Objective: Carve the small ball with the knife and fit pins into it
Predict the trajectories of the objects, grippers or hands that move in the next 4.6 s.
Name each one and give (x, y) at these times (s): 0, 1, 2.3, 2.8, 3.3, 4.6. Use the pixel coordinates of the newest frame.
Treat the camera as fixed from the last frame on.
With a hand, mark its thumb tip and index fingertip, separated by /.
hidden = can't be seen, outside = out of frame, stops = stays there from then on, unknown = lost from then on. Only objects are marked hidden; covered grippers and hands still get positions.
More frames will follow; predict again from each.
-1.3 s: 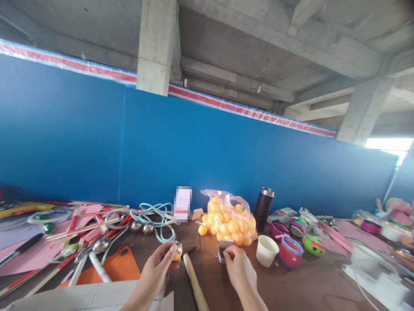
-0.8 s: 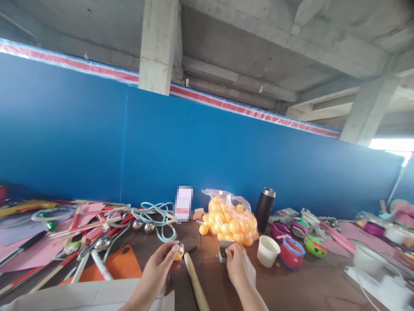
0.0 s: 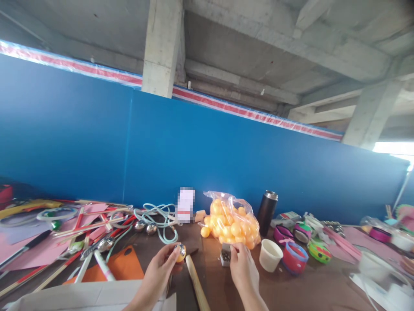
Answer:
small orange ball studded with silver pins: (180, 252) (189, 263) (189, 263) (190, 266) stops
left hand: (180, 247)/(182, 246) (188, 254)/(195, 256) (188, 254)/(196, 259) (189, 257)/(196, 263) stops
right hand: (235, 248)/(233, 250) (201, 261)/(200, 265) (200, 264)/(199, 268) (199, 262)/(198, 270) (199, 262)/(199, 271) (201, 263)/(201, 275)

